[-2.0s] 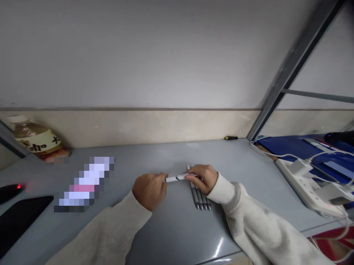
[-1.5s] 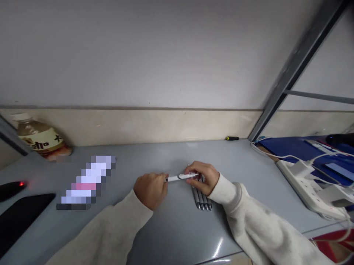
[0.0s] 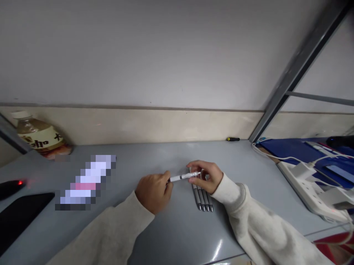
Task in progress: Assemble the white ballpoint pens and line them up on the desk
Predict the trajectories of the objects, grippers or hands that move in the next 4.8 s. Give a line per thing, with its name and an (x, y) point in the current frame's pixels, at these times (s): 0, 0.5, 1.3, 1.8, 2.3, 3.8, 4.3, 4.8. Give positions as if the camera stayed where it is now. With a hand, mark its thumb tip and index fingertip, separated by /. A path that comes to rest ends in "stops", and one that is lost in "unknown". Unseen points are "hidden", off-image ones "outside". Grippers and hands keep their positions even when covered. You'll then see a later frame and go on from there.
right hand: (188, 178)/(187, 173) (188, 178)/(188, 175) (193, 171)/(191, 171) (197, 167)/(194, 167) (196, 169)/(192, 169) (188, 178)/(185, 173) (188, 179)/(188, 174) (189, 176)/(191, 180)

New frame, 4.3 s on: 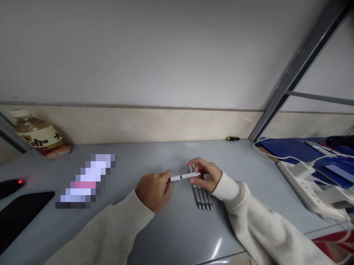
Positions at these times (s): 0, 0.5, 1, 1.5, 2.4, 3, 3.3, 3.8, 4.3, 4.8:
white ballpoint pen with grey grip: (176, 178) (176, 179) (176, 180) (176, 180) (175, 181) (176, 184) (176, 185) (182, 176) (205, 173) (204, 173)
left hand: (168, 181)/(167, 185) (168, 181)/(167, 185) (168, 182)/(167, 185) (168, 183)/(167, 186) (171, 181)/(166, 186) (171, 181)/(168, 186) (172, 181)/(169, 188) (180, 181)/(175, 185) (183, 190)/(177, 187) (174, 181)/(171, 188)
right hand: (188, 178)/(188, 174) (189, 176)/(191, 179) (188, 180)/(191, 178) (189, 175)/(193, 180) (186, 187)/(183, 177) (188, 184)/(183, 178) (187, 186)/(182, 185) (193, 170)/(188, 171) (205, 154)/(201, 146) (205, 155)/(202, 147)

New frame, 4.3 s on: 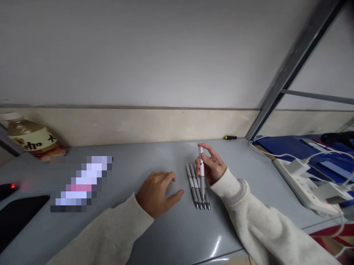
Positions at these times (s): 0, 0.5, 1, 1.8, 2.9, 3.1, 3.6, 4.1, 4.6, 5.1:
white ballpoint pen with grey grip: (202, 172) (201, 172) (201, 172) (196, 177) (186, 188) (187, 188) (189, 188) hidden hidden hidden
bunch of white ballpoint pens: (197, 187) (197, 187) (197, 187) (197, 187) (197, 187) (197, 187) (198, 188) (190, 178) (192, 176) (193, 183)
left hand: (180, 190)/(174, 187) (171, 181)/(168, 188) (170, 181)/(167, 189) (171, 182)/(168, 190) (185, 202)/(190, 182) (186, 202)/(191, 181) (186, 201)/(192, 180) (171, 179)/(179, 173) (166, 180)/(174, 172) (165, 179)/(174, 171)
right hand: (201, 154)/(198, 145) (201, 154)/(198, 146) (200, 154)/(198, 146) (190, 163)/(191, 150) (196, 171)/(197, 165) (195, 172)/(196, 166) (188, 180)/(194, 164) (185, 189)/(185, 167) (192, 189)/(184, 166) (195, 187)/(190, 184)

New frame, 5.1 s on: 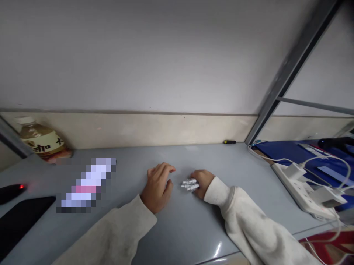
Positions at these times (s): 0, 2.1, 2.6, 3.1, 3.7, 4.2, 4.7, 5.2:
bunch of white ballpoint pens: (194, 185) (163, 179) (166, 178) (165, 177) (166, 195) (162, 189) (163, 194) (163, 195)
white ballpoint pen with grey grip: hidden hidden hidden hidden hidden (176, 187) (179, 179) (180, 178)
left hand: (167, 182)/(176, 174) (177, 170)/(164, 173) (183, 177)/(172, 180) (178, 173)/(171, 179) (182, 177)/(183, 176) (175, 172)/(175, 176) (170, 176)/(164, 170) (171, 178)/(172, 168)
right hand: (195, 189)/(191, 187) (154, 216)/(154, 190) (150, 199)/(155, 190) (152, 213)/(154, 186) (170, 193)/(172, 174) (174, 183)/(173, 170) (177, 176)/(177, 166) (180, 161)/(179, 167)

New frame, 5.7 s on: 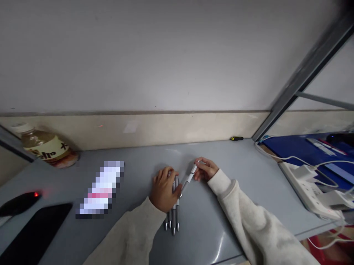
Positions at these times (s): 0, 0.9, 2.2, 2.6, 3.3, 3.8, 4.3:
white ballpoint pen with grey grip: (189, 180) (181, 173) (178, 172) (178, 174) stops
left hand: (179, 185)/(179, 177) (174, 174)/(175, 178) (172, 175)/(174, 176) stops
right hand: (194, 162)/(196, 163) (193, 169)/(196, 183) (193, 166)/(191, 175) (189, 175)/(189, 172) (187, 178)/(187, 175) (190, 175)/(188, 178) (187, 178)/(182, 178)

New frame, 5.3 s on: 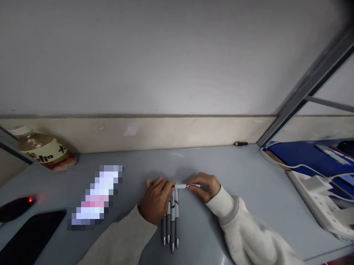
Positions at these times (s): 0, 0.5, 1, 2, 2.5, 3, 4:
white ballpoint pen with grey grip: (178, 186) (178, 185) (178, 180) (179, 179) (178, 186) (177, 185) (176, 183)
left hand: (171, 187)/(174, 191) (172, 187)/(175, 189) (169, 184)/(176, 181) (168, 183)/(173, 181) (173, 187)/(176, 189) (173, 186)/(176, 187) (170, 184)/(175, 184)
right hand: (188, 187)/(186, 187) (186, 189)/(186, 186) (193, 179)/(191, 179) (193, 178)/(192, 178) (187, 186)/(187, 186) (185, 192)/(187, 184) (190, 179)/(191, 188)

